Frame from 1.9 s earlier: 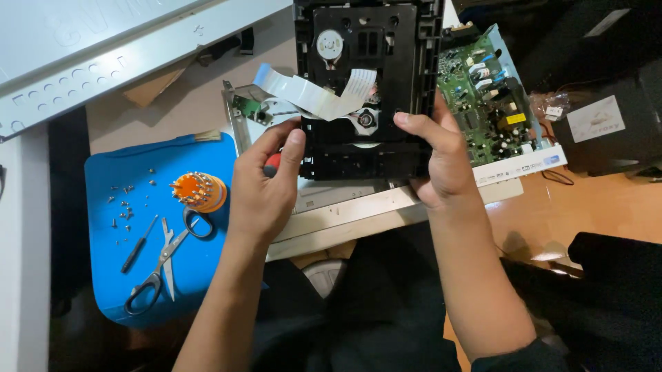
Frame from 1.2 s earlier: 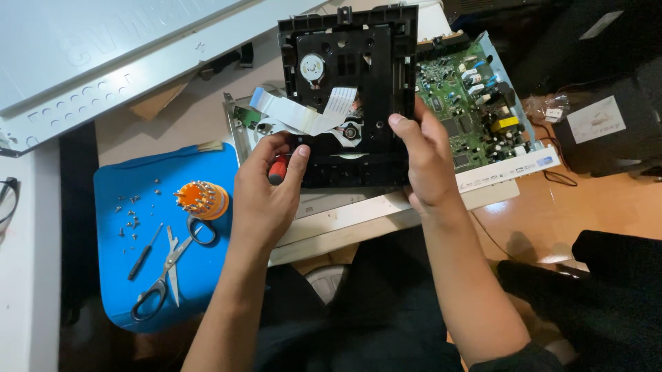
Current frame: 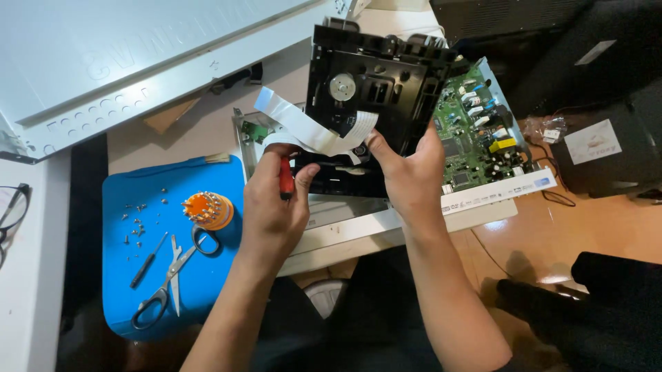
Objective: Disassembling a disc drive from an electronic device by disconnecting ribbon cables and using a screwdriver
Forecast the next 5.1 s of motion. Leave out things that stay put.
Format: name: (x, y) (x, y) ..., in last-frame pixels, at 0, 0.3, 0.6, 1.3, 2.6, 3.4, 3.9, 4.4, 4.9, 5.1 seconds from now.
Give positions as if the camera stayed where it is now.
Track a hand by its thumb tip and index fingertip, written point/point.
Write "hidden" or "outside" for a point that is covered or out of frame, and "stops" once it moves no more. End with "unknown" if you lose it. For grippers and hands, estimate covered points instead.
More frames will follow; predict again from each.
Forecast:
black disc drive mechanism with ribbon cables: (367, 112) (369, 112) (369, 112) (375, 116) (356, 128) (351, 124) (347, 131) (343, 132) (345, 108) (378, 98)
red-handled screwdriver: (286, 177) (284, 178) (286, 182) (290, 184) (281, 180) (276, 180) (277, 179) (276, 178) (305, 203) (364, 218)
left hand: (314, 167)/(298, 149) (311, 168)/(298, 152) (313, 167)/(297, 148) (318, 172)/(305, 149) (312, 168)/(304, 144) (307, 166)/(298, 143) (305, 165)/(296, 142) (305, 163)/(295, 137) (348, 178)/(314, 145) (392, 183)/(365, 151)
right hand: (364, 134)/(390, 113) (369, 124)/(392, 112) (365, 130)/(389, 113) (377, 120)/(397, 118) (383, 119)/(375, 114) (363, 129)/(364, 127) (356, 143)/(358, 128) (350, 138)/(354, 128) (354, 114)/(359, 113) (402, 136)/(405, 142)

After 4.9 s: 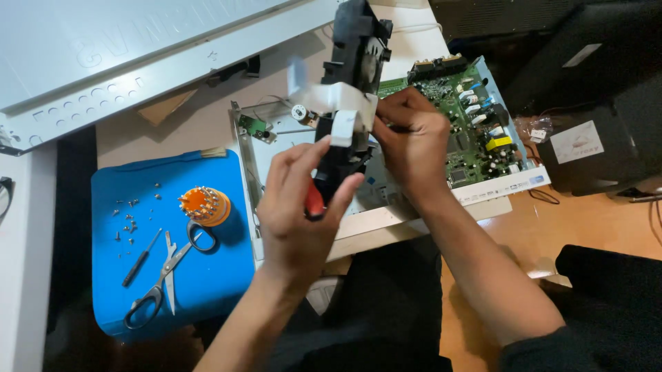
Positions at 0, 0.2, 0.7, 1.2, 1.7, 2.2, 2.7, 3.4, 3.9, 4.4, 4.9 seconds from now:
black disc drive mechanism with ribbon cables: (352, 103) (381, 94) (413, 90) (348, 104) (361, 111) stops
red-handled screwdriver: (312, 198) (374, 213) (402, 224) (281, 179) (272, 186) (264, 190) (275, 187) (265, 190) (270, 190) (278, 190) (272, 190)
left hand: (356, 173)/(324, 140) (402, 179)/(378, 146) (439, 192)/(433, 173) (322, 168)/(304, 135) (302, 174)/(292, 142) (291, 179)/(287, 145) (305, 183)/(293, 148) (293, 178)/(289, 145) (297, 180)/(290, 144) (309, 181)/(299, 145) (301, 181)/(296, 145)
right hand: (359, 110)/(363, 109) (400, 133)/(403, 139) (390, 117)/(396, 129) (352, 105)/(380, 119) (394, 86)/(389, 95) (400, 100)/(388, 81) (375, 117)/(378, 108) (401, 87)/(394, 84) (359, 130)/(388, 128) (376, 122)/(396, 129) (379, 121)/(380, 117)

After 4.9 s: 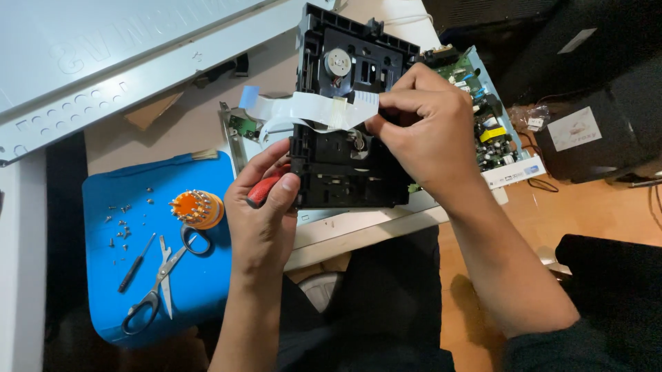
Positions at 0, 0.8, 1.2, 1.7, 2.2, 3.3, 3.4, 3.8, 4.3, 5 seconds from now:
black disc drive mechanism with ribbon cables: (352, 112) (351, 117) (352, 118) (359, 124) (359, 117) (347, 111) (347, 112) (343, 115) (344, 116) (355, 109)
left hand: (293, 179)/(287, 143) (288, 173)/(282, 141) (290, 175)/(286, 143) (290, 180)/(290, 146) (290, 184)/(286, 148) (297, 179)/(282, 149) (299, 178)/(283, 147) (298, 172)/(284, 143) (301, 171)/(287, 141) (310, 182)/(291, 149)
right hand: (370, 116)/(371, 111) (364, 110)/(369, 109) (365, 120)/(376, 118) (372, 125)/(382, 125) (373, 126)/(374, 123) (360, 105)/(376, 116) (355, 105)/(374, 116) (359, 110)/(369, 116) (363, 110)/(373, 120) (366, 125)/(362, 106)

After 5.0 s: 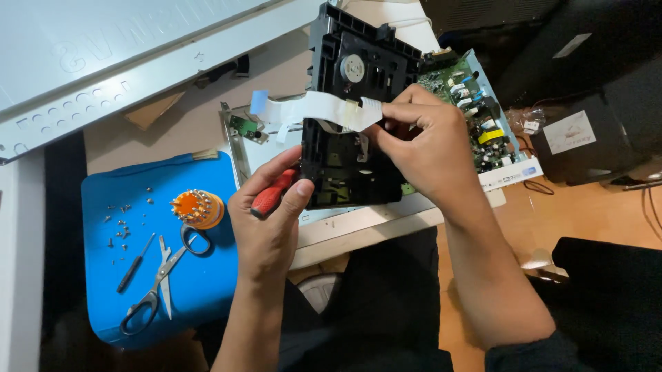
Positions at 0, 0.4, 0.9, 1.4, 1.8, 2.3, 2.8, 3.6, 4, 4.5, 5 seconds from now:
black disc drive mechanism with ribbon cables: (357, 110) (359, 110) (349, 113) (344, 115) (348, 118) (356, 124) (358, 124) (344, 114) (341, 112) (373, 117) (390, 127)
red-handled screwdriver: (272, 195) (275, 196) (268, 186) (261, 183) (260, 185) (264, 187) (265, 186) (252, 173) (252, 173) (265, 190) (273, 193)
left hand: (312, 181)/(293, 148) (315, 183)/(296, 148) (299, 170)/(286, 143) (290, 159)/(282, 140) (293, 160)/(288, 137) (298, 164)/(294, 141) (300, 165)/(298, 141) (279, 150)/(255, 136) (278, 146)/(275, 141) (309, 177)/(288, 161) (315, 190)/(306, 152)
right hand: (368, 126)/(364, 106) (367, 135)/(368, 104) (361, 121)/(364, 111) (351, 119)/(367, 115) (363, 127)/(374, 79) (381, 109)/(361, 70) (379, 117)/(359, 47) (361, 114)/(402, 19) (374, 113)/(403, 16) (409, 86)/(464, 82) (494, 114)/(504, 116)

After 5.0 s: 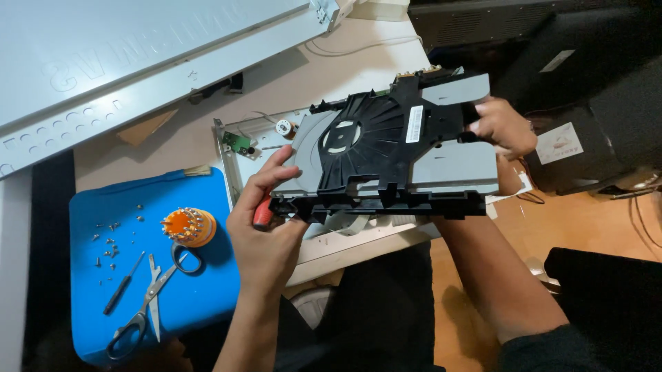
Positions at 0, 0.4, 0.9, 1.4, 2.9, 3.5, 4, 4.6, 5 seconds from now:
black disc drive mechanism with ribbon cables: (381, 147) (380, 140) (352, 147) (336, 147) (320, 148) (321, 145) (336, 145) (322, 140) (322, 147)
red-handled screwdriver: (264, 213) (265, 220) (237, 217) (240, 238) (218, 230) (230, 216) (242, 205) (221, 137) (218, 153)
left hand: (307, 209)/(297, 171) (307, 202)/(291, 173) (271, 197)/(260, 173) (259, 199)/(258, 195) (252, 201)/(227, 218) (240, 190)/(239, 194) (265, 179)/(246, 155) (254, 98)/(250, 104) (249, 110)/(253, 118)
right hand: (482, 133)/(492, 136) (433, 119)/(473, 102) (390, 166)/(447, 126) (423, 181)/(418, 168) (412, 197)/(420, 215) (412, 187)/(402, 156) (385, 149)/(402, 124) (375, 97)/(382, 71) (358, 179)/(352, 156)

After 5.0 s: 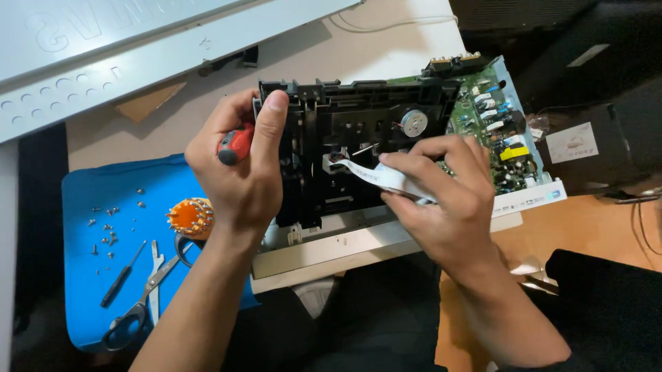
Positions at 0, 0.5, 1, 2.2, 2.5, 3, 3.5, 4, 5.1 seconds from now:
black disc drive mechanism with ribbon cables: (354, 145) (350, 150) (341, 155) (341, 160) (341, 161) (339, 167) (342, 152) (308, 75) (289, 84)
red-handled screwdriver: (236, 146) (243, 149) (238, 140) (243, 139) (248, 138) (252, 139) (244, 136) (154, 143) (138, 138)
thin metal guide rod: (365, 149) (365, 154) hidden hidden hidden hidden (416, 69) (447, 99) (420, 45)
left hand: (276, 98)/(278, 107) (282, 105)/(284, 110) (277, 99)/(281, 111) (278, 97)/(284, 111) (284, 99)/(288, 117) (288, 103)/(294, 115) (276, 97)/(279, 103) (149, 77)/(197, 94) (140, 67)/(175, 73)
right hand: (386, 181)/(386, 157) (378, 152)/(382, 151) (351, 158)/(357, 154) (330, 162)/(300, 177) (323, 174)/(306, 163) (298, 152)/(274, 133) (438, 40)/(436, 22) (468, 74)/(471, 67) (425, 46)/(423, 34)

